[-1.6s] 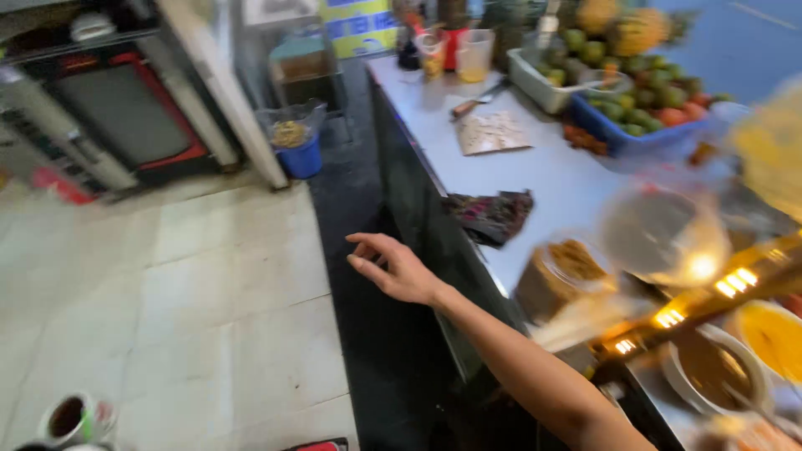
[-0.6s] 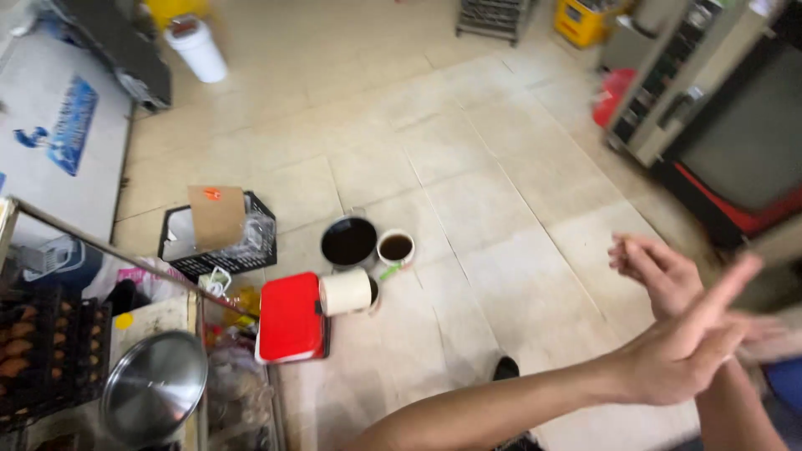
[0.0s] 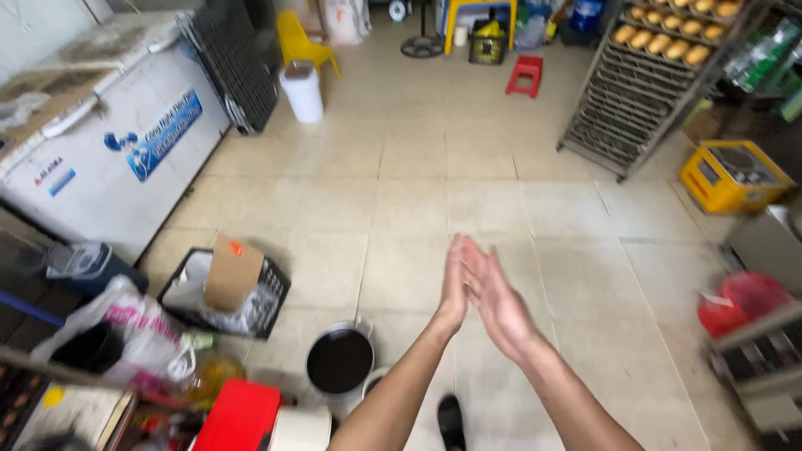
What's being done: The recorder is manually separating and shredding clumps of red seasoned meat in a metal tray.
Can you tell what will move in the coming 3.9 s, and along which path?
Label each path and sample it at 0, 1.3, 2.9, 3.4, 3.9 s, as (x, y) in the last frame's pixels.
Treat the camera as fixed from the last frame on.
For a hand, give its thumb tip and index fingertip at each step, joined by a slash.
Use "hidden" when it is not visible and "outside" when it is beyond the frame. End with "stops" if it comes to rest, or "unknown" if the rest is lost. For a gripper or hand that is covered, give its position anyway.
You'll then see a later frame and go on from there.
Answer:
left hand: (459, 251)/(466, 238) (366, 143)/(380, 149) unknown
right hand: (492, 256)/(466, 240) (373, 45)/(369, 53) outside/(298, 4) (247, 6)/(257, 11) (193, 62)/(194, 69)

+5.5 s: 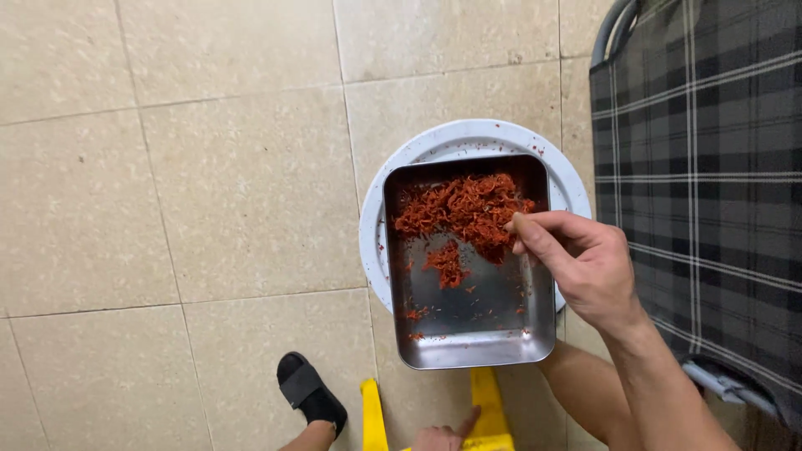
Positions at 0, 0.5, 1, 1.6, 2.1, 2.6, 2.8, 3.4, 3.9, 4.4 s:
small clump of red shredded meat: (445, 263) (445, 263) (445, 263) (445, 263) (445, 263) (445, 263) (445, 263) (492, 231) (493, 218) (485, 213)
right hand: (528, 226)/(512, 223) (500, 161)/(494, 150) (449, 130)/(444, 114) (579, 187)/(567, 162) unknown

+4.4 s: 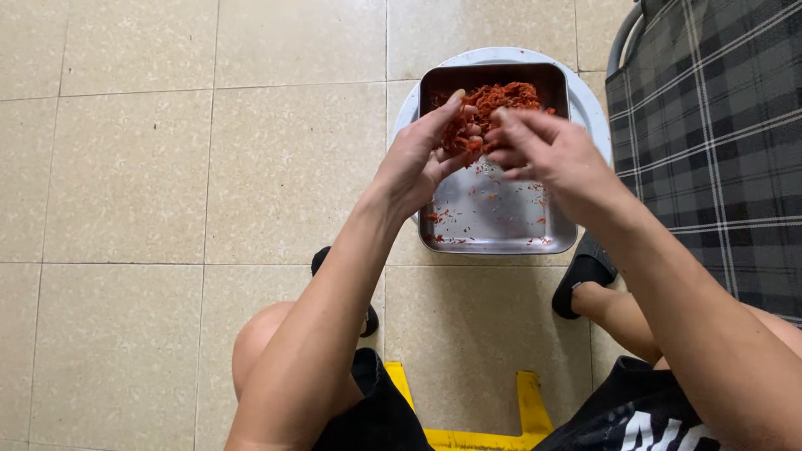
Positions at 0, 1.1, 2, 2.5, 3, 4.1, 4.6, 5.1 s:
small clump of red shredded meat: (464, 138) (463, 124) (455, 136) (455, 138) (467, 144) (469, 149) (473, 149) (479, 153)
left hand: (455, 100)/(473, 115) (464, 131)/(475, 124) (480, 146)/(484, 150) (477, 149)/(481, 151) (484, 160)/(490, 168) (475, 164)/(482, 168) (469, 166)/(475, 174) (478, 170)/(481, 169)
right hand: (504, 121)/(490, 115) (504, 131)/(488, 131) (500, 121)/(490, 141) (498, 128)/(485, 134) (495, 133)/(489, 142) (491, 137)/(494, 161) (490, 148)/(482, 165) (484, 159)/(484, 170)

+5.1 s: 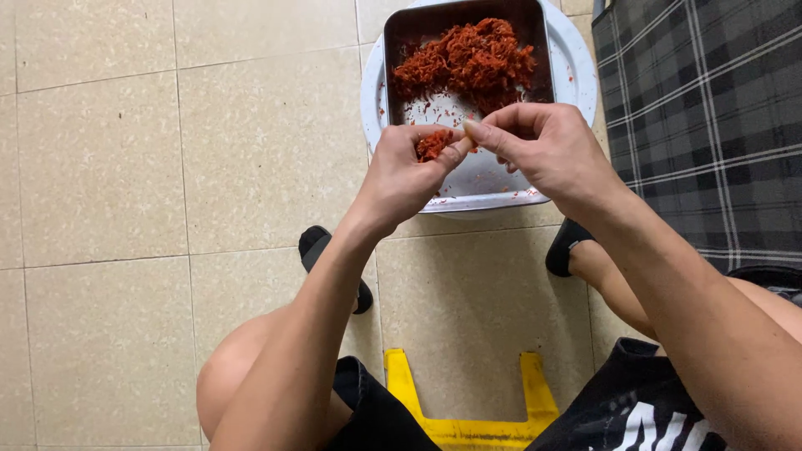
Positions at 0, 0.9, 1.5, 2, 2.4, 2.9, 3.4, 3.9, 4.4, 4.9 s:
small clump of red shredded meat: (434, 147) (410, 134) (433, 141) (432, 147) (429, 136) (426, 135) (431, 139) (426, 134) (433, 140) (432, 138)
left hand: (468, 143)/(471, 141) (439, 137)/(453, 137) (471, 139)/(478, 145) (472, 146)/(477, 141) (467, 135)/(474, 141) (464, 131)/(473, 130) (466, 137)/(470, 134) (463, 126)/(465, 130) (469, 136)/(471, 130) (467, 136)/(466, 135)
right hand: (474, 130)/(475, 142) (490, 133)/(490, 135) (486, 126)/(484, 135) (481, 121)/(480, 133) (480, 123)/(477, 126) (488, 110)/(481, 125) (472, 123)/(472, 136) (471, 119)/(474, 122) (473, 123)/(475, 136) (469, 124)/(473, 136)

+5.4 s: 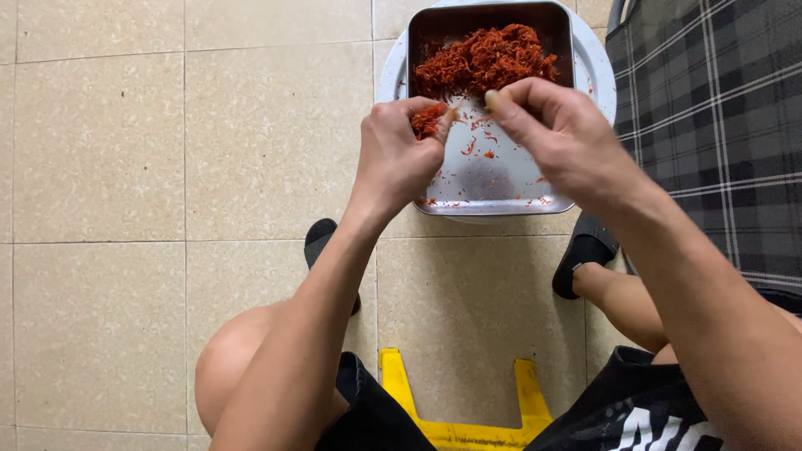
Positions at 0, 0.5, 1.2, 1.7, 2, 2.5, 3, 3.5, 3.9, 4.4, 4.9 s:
small clump of red shredded meat: (429, 121) (441, 140) (432, 120) (446, 136) (437, 140) (428, 129) (400, 117) (417, 121) (408, 116) (391, 111) (415, 116)
left hand: (457, 111)/(451, 110) (475, 152)/(451, 151) (474, 117)/(472, 133) (447, 82)/(490, 90) (446, 97)/(481, 111) (473, 123)/(483, 131) (438, 106)/(450, 109) (457, 121)/(468, 134) (449, 108)/(463, 108) (435, 90)/(448, 104) (449, 105)/(458, 119)
right hand: (498, 107)/(489, 120) (495, 160)/(506, 150) (495, 136)/(492, 128) (479, 110)/(469, 124) (494, 95)/(483, 101) (484, 103)/(486, 113) (491, 104)/(494, 111) (473, 111)/(471, 106) (485, 96)/(467, 115) (472, 112)/(466, 123) (480, 98)/(472, 100)

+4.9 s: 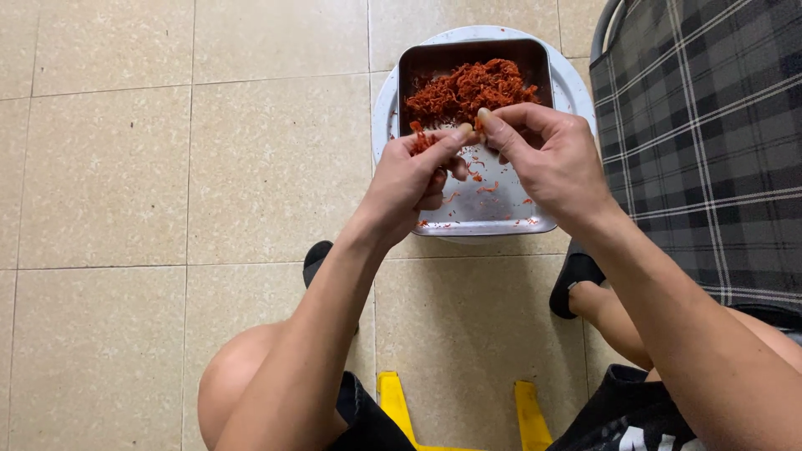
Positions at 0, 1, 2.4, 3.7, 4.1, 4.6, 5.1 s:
small clump of red shredded meat: (424, 140) (418, 142) (434, 154) (436, 152) stops
left hand: (456, 131)/(464, 144) (464, 138)/(470, 135) (471, 146)/(471, 144) (479, 151)/(484, 155) (465, 141)/(467, 143) (464, 142)/(469, 152) (470, 144)/(477, 159)
right hand: (486, 125)/(478, 126) (501, 110)/(495, 123) (509, 117)/(506, 130) (493, 120)/(497, 130) (480, 138)/(489, 143) (487, 146)/(498, 146) (479, 138)/(484, 142)

